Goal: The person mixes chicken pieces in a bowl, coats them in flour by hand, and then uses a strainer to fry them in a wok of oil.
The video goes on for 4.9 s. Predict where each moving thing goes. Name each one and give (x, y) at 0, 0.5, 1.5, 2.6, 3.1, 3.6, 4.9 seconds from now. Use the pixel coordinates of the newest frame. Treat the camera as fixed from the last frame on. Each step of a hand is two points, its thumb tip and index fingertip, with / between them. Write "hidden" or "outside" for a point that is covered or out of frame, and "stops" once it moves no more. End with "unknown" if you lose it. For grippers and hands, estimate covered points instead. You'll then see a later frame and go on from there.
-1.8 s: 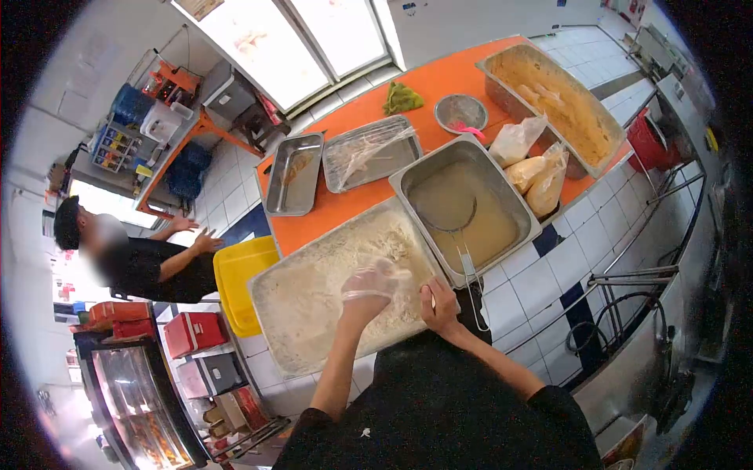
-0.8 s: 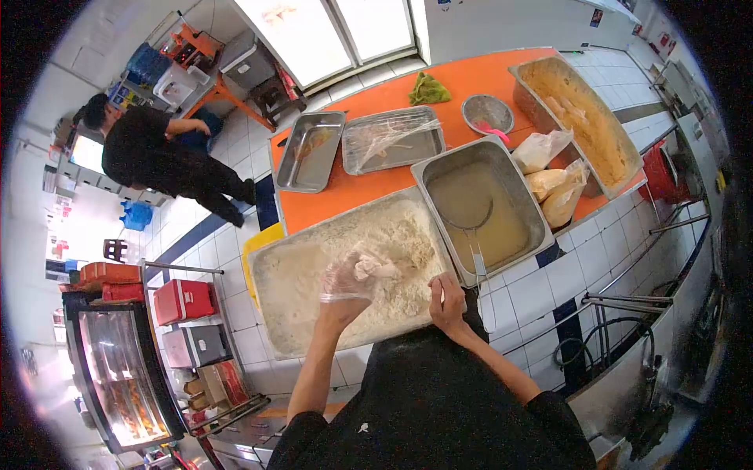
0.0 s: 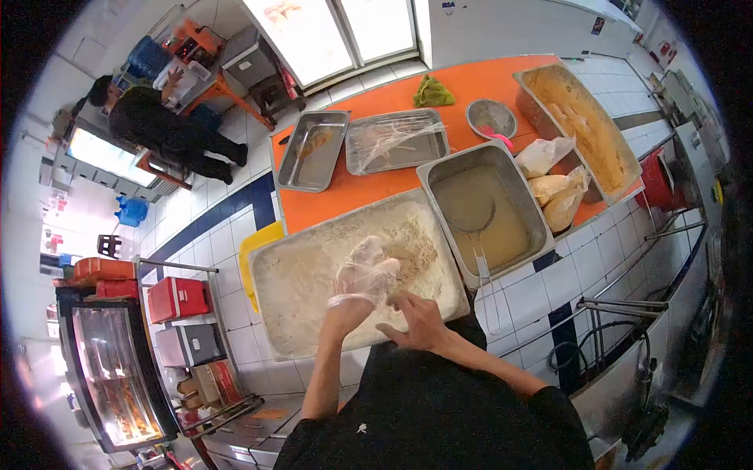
flour-coated chicken pieces: (374, 258) (383, 265) (413, 284) (391, 280) (386, 258) (375, 264) (407, 294)
left hand: (384, 276)/(381, 254) (359, 280)/(368, 267) (430, 240)/(420, 238) (391, 297)/(400, 281) (392, 250)/(387, 245) (375, 264)/(374, 256) (414, 305)/(413, 290)
right hand: (383, 322)/(394, 307) (360, 329)/(363, 325) (438, 287)/(441, 289) (441, 287)/(444, 288) (443, 286)/(445, 289) stops

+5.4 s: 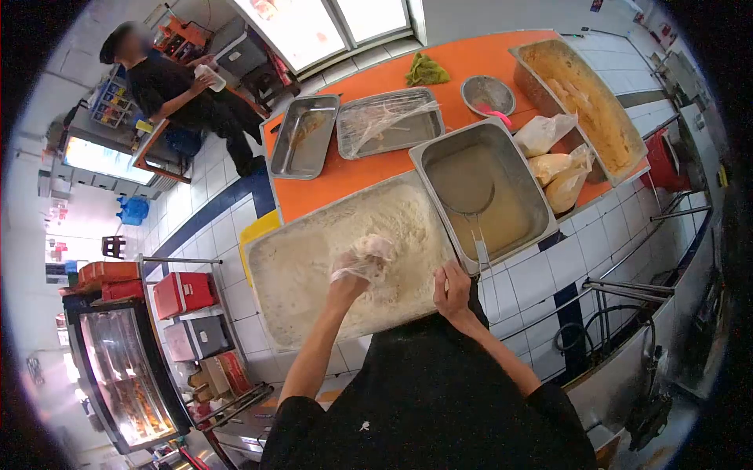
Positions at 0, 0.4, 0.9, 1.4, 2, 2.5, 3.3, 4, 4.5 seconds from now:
flour-coated chicken pieces: (374, 248) (356, 264) (367, 275) (363, 267) (344, 257) (356, 248) (353, 250) (346, 265) (357, 286)
left hand: (377, 259)/(376, 252) (344, 299)/(347, 281) (377, 285)/(365, 265) (369, 285)/(369, 265) (350, 275)/(346, 254) (356, 260)/(353, 260) (361, 249)/(351, 249) (344, 278)/(334, 259) (325, 283)/(319, 260)

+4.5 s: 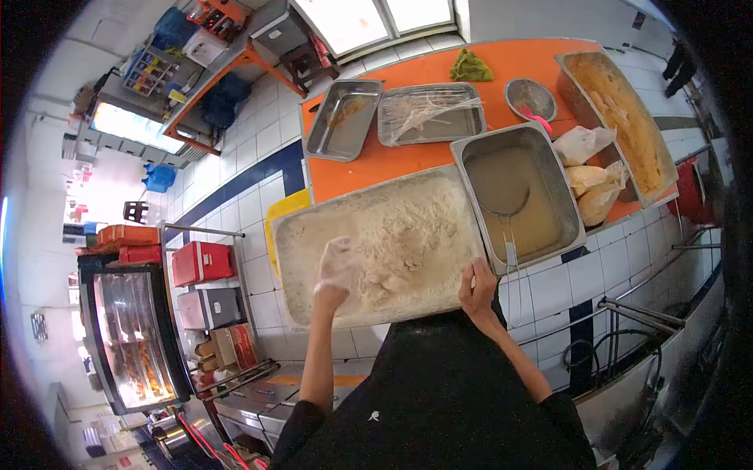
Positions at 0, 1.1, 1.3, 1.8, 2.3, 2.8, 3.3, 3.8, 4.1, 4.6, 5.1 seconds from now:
flour-coated chicken pieces: (386, 273) (415, 270) (433, 273) (413, 277) (439, 272) (439, 272) (439, 272) hidden hidden hidden hidden
black gas burner knob: hidden hidden hidden hidden outside outside outside (454, 462) (427, 439) (460, 467) (461, 469)
left hand: (354, 266)/(350, 242) (420, 229)/(421, 229) (452, 245)/(447, 240) (393, 282)/(394, 278) (412, 264)/(411, 259) (461, 373)/(441, 361) (557, 438)/(546, 443) (608, 440)/(602, 443) outside outside unknown
right hand: (469, 266)/(471, 272) (471, 267)/(471, 270) (472, 266)/(472, 267) (456, 270)/(462, 275) (405, 281)/(403, 264) (397, 227)/(390, 212) (483, 446)/(476, 440) (449, 460)/(445, 457) (423, 440)/(425, 433) (450, 466)/(462, 459) (449, 465)/(462, 462)

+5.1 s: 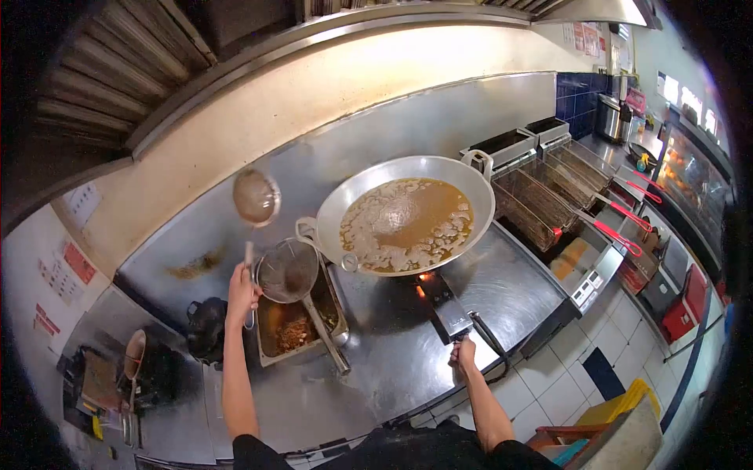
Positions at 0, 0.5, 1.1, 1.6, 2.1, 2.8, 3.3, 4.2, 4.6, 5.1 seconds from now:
small wire-handled mesh strainer: (255, 196) (337, 201) (405, 216) (451, 210) (443, 163) (279, 231) (269, 313) (314, 183) (363, 205) (427, 202)
left hand: (246, 269)/(252, 264) (313, 232)/(318, 223) (371, 239)/(380, 233) (403, 237)/(416, 230) (402, 209)/(409, 199) (262, 306)/(266, 292) (273, 388)/(264, 369) (283, 244)/(283, 228) (341, 230)/(347, 223) (396, 227)/(402, 221)
right hand: (467, 333)/(456, 342) (471, 341)/(457, 350) (495, 408)/(490, 408) (486, 438)/(480, 442) (485, 439)/(481, 445) (494, 387)/(492, 394) (469, 334)/(455, 345) (472, 342)/(464, 353) (514, 433)/(506, 438) (498, 442)/(492, 445)

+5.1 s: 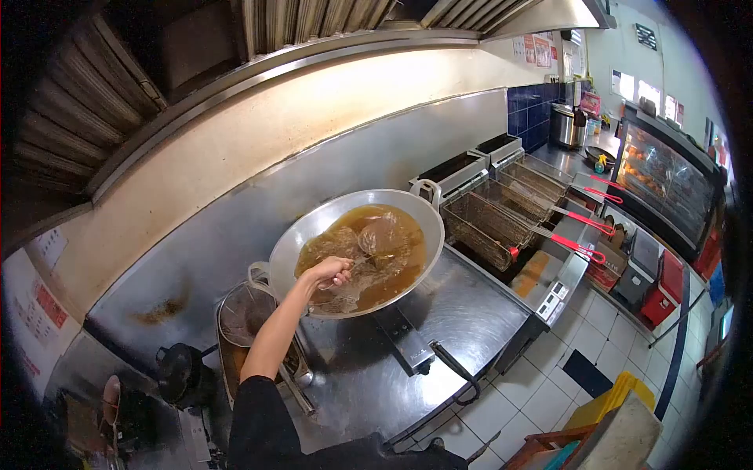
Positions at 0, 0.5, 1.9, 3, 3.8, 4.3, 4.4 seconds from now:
small wire-handled mesh strainer: (378, 237) (403, 230) (340, 274) (395, 205) (209, 304) (221, 384) (214, 386)
left hand: (345, 267)/(351, 260) (360, 266)/(368, 258) (296, 292)/(307, 286) (353, 260)/(361, 249) (210, 377)/(216, 365) (245, 449)/(232, 431) (241, 450)/(229, 430)
right hand: (483, 460)/(478, 463) (479, 460)/(474, 461) (483, 448)/(477, 458) (482, 458)/(475, 466) (456, 455)/(455, 460) (419, 454)/(421, 460) (411, 455)/(413, 460)

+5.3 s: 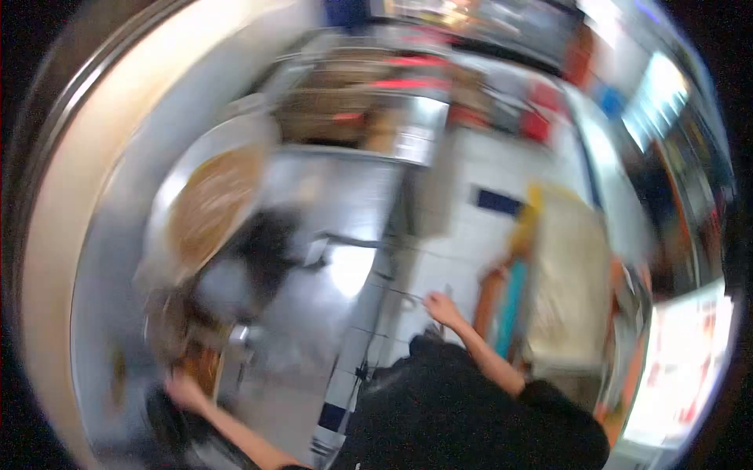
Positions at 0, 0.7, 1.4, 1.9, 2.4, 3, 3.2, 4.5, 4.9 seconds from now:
left hand: (179, 372)/(176, 373) (537, 298)/(545, 292) (568, 286)/(565, 287) (580, 291)/(575, 282) (587, 287)/(587, 289) (579, 295)/(575, 296) (575, 294)/(571, 297) (585, 292)/(581, 298) (609, 290)/(607, 293)
right hand: (424, 300)/(429, 303) (585, 322)/(591, 326) (564, 295)/(566, 299) (567, 300)/(562, 308) (590, 301)/(583, 310) (581, 303)/(582, 305) (582, 303)/(583, 304) (588, 297)/(589, 298) (586, 283)/(589, 283)

